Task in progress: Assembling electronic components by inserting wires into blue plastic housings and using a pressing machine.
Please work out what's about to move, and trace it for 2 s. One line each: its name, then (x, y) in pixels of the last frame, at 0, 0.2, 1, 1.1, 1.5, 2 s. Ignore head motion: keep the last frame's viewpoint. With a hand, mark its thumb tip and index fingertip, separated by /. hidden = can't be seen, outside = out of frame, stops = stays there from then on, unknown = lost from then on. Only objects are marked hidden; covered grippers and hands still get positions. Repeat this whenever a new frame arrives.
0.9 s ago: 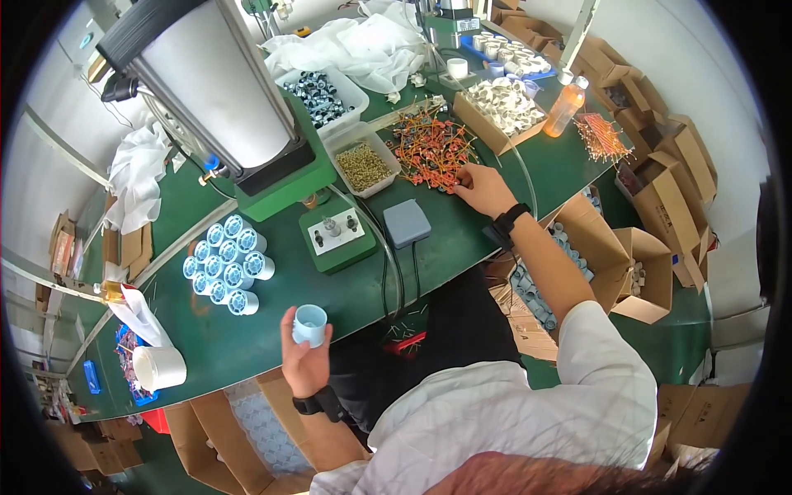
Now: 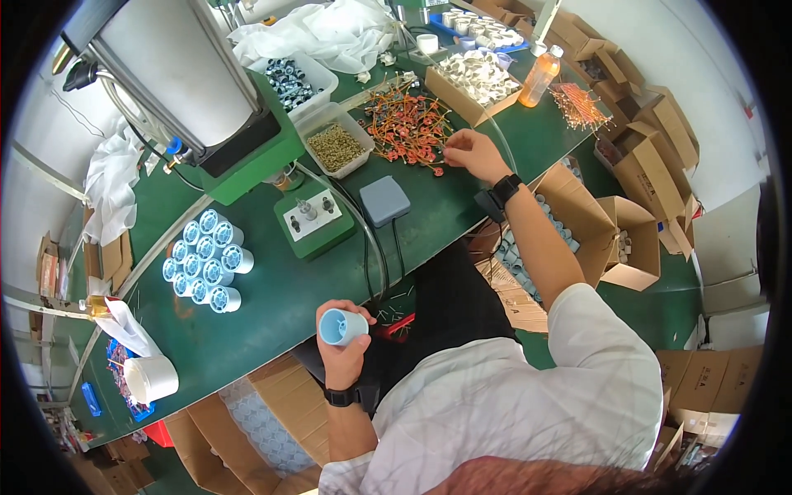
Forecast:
light blue plastic housing: (342, 327) (347, 327) (364, 314) (358, 320) (358, 326) (377, 323)
small red component with orange wires: (443, 146) (452, 141) (403, 264) (399, 267) (400, 313) (392, 317)
left hand: (366, 338)/(345, 305) (371, 337)/(353, 305) (396, 325)/(375, 277) (388, 323)/(360, 285) (380, 314)/(350, 304) (390, 311)/(371, 302)
right hand: (447, 155)/(448, 149) (464, 142)/(459, 135) (421, 267)/(416, 253) (423, 269)/(416, 254) (425, 319)/(423, 300) (404, 326)/(405, 310)

